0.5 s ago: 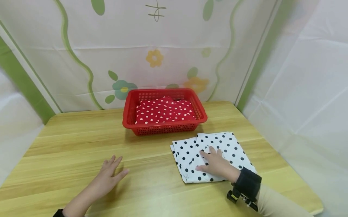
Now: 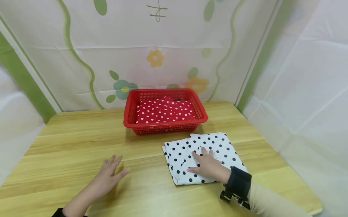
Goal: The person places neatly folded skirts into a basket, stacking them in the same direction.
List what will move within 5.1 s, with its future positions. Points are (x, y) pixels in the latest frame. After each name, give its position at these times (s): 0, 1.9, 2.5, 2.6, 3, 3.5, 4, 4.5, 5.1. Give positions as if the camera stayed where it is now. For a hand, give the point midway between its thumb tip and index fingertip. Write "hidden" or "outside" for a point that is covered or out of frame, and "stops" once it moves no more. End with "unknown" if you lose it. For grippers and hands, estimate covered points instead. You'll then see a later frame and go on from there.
folded white skirt with black polka dots: (203, 159) (163, 164) (165, 163) (165, 163) (165, 163) (166, 162) (169, 160) (171, 156) (171, 154)
left hand: (124, 165) (122, 165) (122, 164) (124, 164) (130, 166) (127, 162) (126, 157) (127, 153) (127, 152)
right hand: (190, 163) (159, 158) (198, 149) (198, 150) (197, 149) (200, 146) (205, 143) (209, 138) (209, 137)

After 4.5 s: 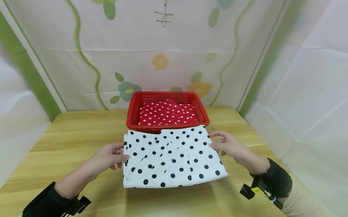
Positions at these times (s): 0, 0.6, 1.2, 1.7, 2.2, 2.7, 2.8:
folded white skirt with black polka dots: (171, 158) (171, 156) (172, 154) (172, 151) (171, 150) (171, 151) hidden

